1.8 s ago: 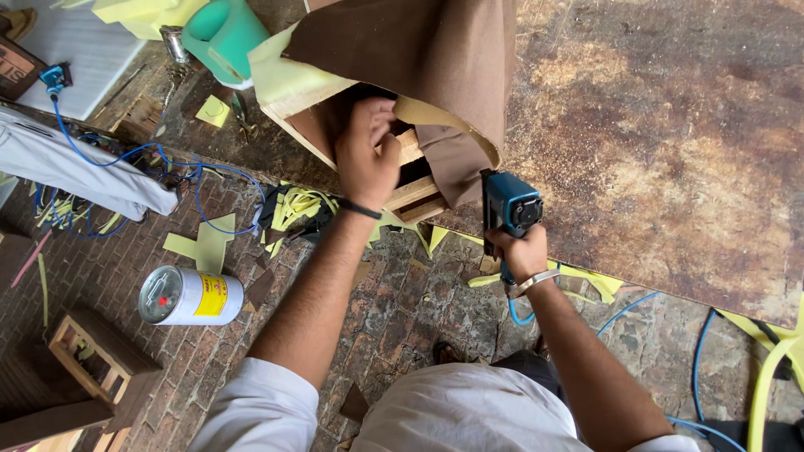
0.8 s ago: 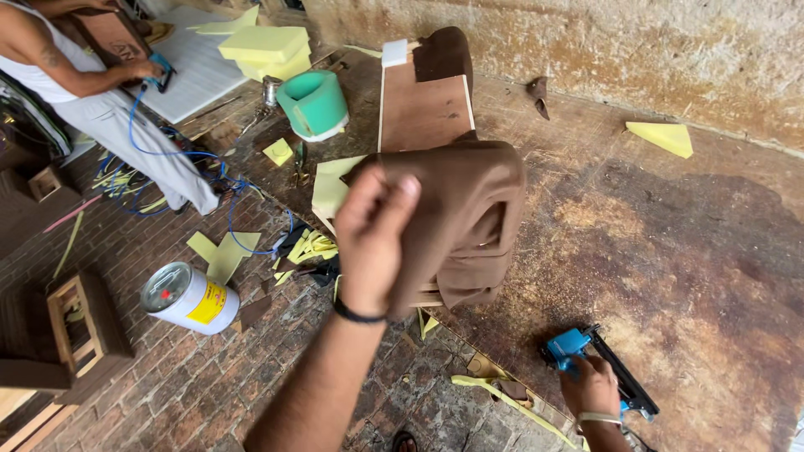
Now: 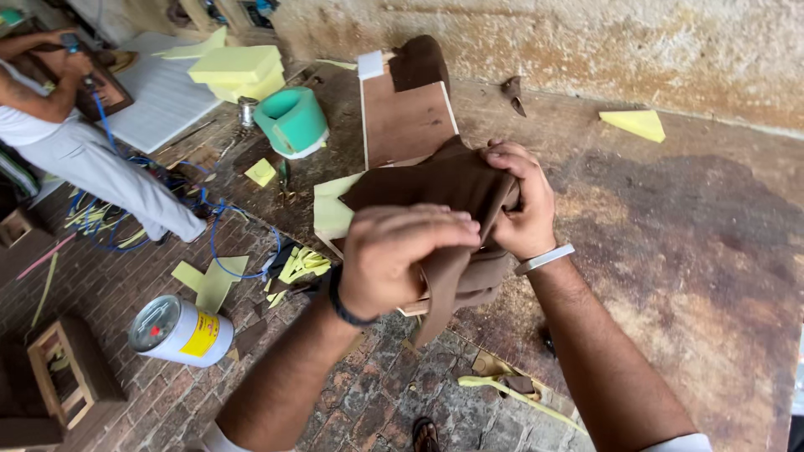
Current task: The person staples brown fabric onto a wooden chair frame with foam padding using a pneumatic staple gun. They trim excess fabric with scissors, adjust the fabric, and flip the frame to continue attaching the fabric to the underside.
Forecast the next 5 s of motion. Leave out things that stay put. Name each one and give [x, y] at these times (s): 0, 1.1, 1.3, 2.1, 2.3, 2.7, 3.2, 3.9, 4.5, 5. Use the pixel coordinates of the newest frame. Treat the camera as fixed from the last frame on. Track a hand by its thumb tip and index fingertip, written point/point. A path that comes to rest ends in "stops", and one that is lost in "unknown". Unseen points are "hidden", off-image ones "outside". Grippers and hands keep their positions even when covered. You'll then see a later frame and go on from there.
blue pneumatic staple gun: [548, 339] [548, 339] [548, 339] [548, 339] [548, 339] [548, 339] [548, 339] [548, 339] [596, 351] [570, 290]
brown upholstery fabric: [446, 207] [449, 188] [447, 231] [443, 231] [441, 227] [435, 241] [436, 220] [457, 224] [474, 232] [471, 233]
left hand: [472, 248]/[472, 232] [445, 287]/[467, 282] [519, 176]/[521, 132] [501, 170]/[525, 168] [510, 179]/[525, 193] [512, 194]/[528, 201] [509, 156]/[527, 148] [509, 212]/[519, 140] [492, 208]/[514, 145] [489, 206]/[519, 143]
right hand: [474, 195]/[494, 159] [493, 226]/[476, 223] [491, 216]/[476, 223] [484, 238]/[484, 252] [477, 243]/[475, 247] [496, 236]/[474, 263] [479, 239]/[471, 246] [484, 216]/[477, 226] [564, 365]/[594, 350] [514, 313]/[522, 299]

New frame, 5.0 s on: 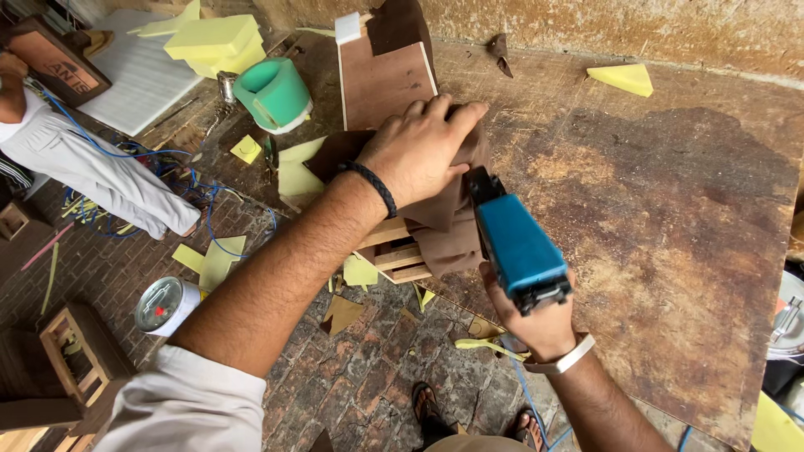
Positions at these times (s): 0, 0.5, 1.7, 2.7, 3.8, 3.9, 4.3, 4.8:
blue pneumatic staple gun: [515, 245] [497, 243] [398, 303] [320, 143] [336, 160] [331, 160] [306, 179] [331, 380]
brown upholstery fabric: [440, 201] [433, 208] [560, 175] stops
strip of staples: hidden hidden hidden hidden [278, 84] [272, 82] [263, 130] hidden
left hand: [455, 172]/[480, 105] [444, 156]/[479, 109] [364, 319]/[350, 281] [284, 179]/[277, 187] [270, 88]/[276, 87] [267, 84]/[272, 82] [260, 134]/[269, 127] [274, 289]/[295, 299]
right hand: [484, 276]/[491, 261] [466, 268]/[477, 258] [393, 331]/[396, 325] [327, 149]/[326, 141] [322, 138]/[324, 135] [318, 140]/[321, 137] [295, 184]/[308, 174] [310, 389]/[332, 376]

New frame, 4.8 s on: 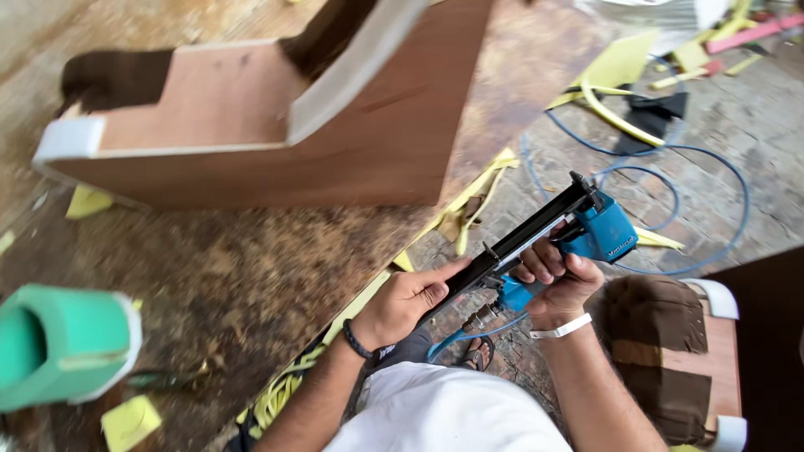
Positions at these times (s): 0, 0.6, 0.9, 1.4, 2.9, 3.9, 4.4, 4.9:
blue pneumatic staple gun: [559, 245] [720, 92] outside outside [505, 4] [505, 4] [505, 4] [477, 53]
brown upholstery fabric: [333, 31] [333, 31] [333, 31] [333, 31] [368, 78] [378, 70] [351, 82] [349, 75]
left hand: [452, 284]/[468, 261] [664, 84]/[675, 120] outside/[624, 35] outside outside outside outside outside
right hand: [575, 260]/[561, 234] [728, 102]/[688, 94] outside outside outside outside outside [487, 76]/[468, 57]

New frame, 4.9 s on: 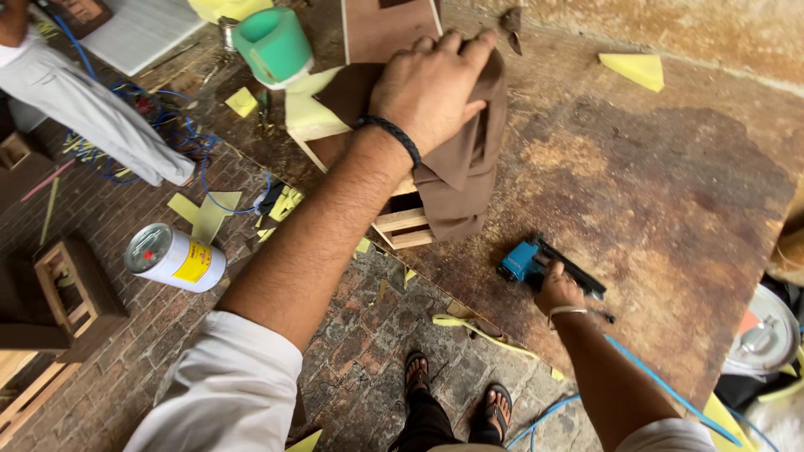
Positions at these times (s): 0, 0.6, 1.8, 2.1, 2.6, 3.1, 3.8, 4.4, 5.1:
blue pneumatic staple gun: [546, 270] [519, 185] [503, 183] [510, 193] [489, 198] [436, 209] [432, 220] [433, 209] [488, 203]
brown upholstery fabric: [452, 144] [441, 150] [398, 116] [407, 120] [422, 115] [430, 114] [415, 104] [428, 105] [428, 115]
left hand: [476, 106]/[482, 29] [453, 103]/[477, 38] [427, 162]/[432, 179] [416, 171]/[427, 167] [420, 152]/[424, 149] [420, 152]/[425, 147] [393, 160]/[404, 166] [407, 162]/[408, 168] [407, 166]/[399, 182]
right hand: [535, 291]/[558, 267] [487, 216]/[494, 199] [474, 215]/[487, 192] [476, 221]/[488, 198] [458, 226]/[468, 207] [414, 235]/[425, 225] [400, 244]/[417, 229] [406, 231]/[420, 226] [450, 223]/[465, 204]

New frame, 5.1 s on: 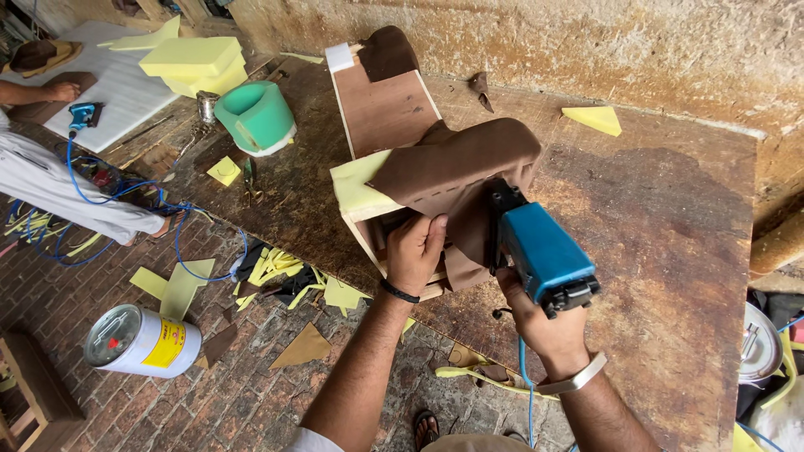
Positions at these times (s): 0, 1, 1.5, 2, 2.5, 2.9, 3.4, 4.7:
blue pneumatic staple gun: [540, 251] [580, 338] [575, 333] [535, 335] stops
brown upholstery fabric: [465, 173] [481, 179] [481, 179] [462, 175] [420, 160] [403, 159] [296, 104] [296, 104]
large metal scissors: [249, 178] [249, 178] [249, 178] [249, 178] [249, 178] [249, 178] [249, 178] [262, 122]
left hand: [442, 220]/[433, 236] [440, 238]/[439, 235] [391, 190]/[399, 151] [398, 199]/[390, 184] [365, 218]/[356, 217] [339, 231]/[343, 221] [282, 217]/[273, 206] [288, 166]/[295, 167]
right hand: [502, 273]/[513, 253] [563, 355]/[568, 320] [564, 359]/[564, 318] [527, 273]/[529, 254] [363, 179]/[358, 160] [347, 202]/[346, 186] [234, 234]/[229, 228] [273, 195]/[291, 186]

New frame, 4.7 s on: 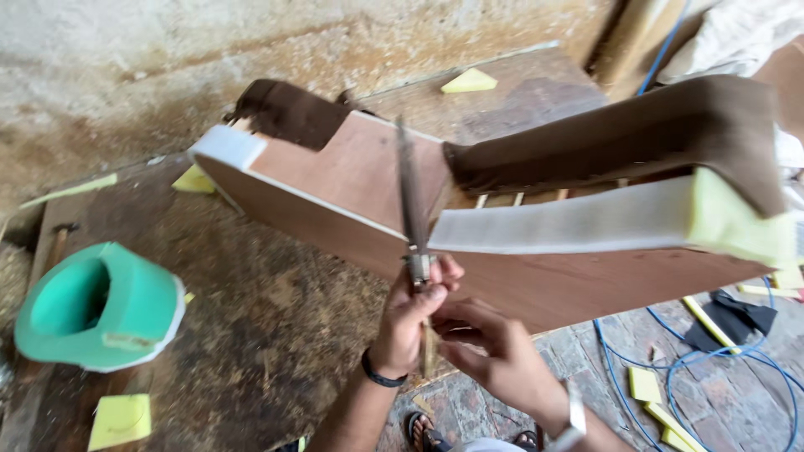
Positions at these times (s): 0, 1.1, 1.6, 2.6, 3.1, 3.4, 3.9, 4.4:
brown upholstery fabric: [653, 132] outside outside outside outside outside outside outside
large metal scissors: [417, 251] outside outside outside outside outside outside [788, 126]
small brown fabric offcut: hidden hidden hidden outside outside outside outside [792, 46]
left hand: [433, 292]/[436, 287] outside outside outside outside outside outside outside
right hand: [442, 350]/[434, 317] outside outside outside outside outside outside outside

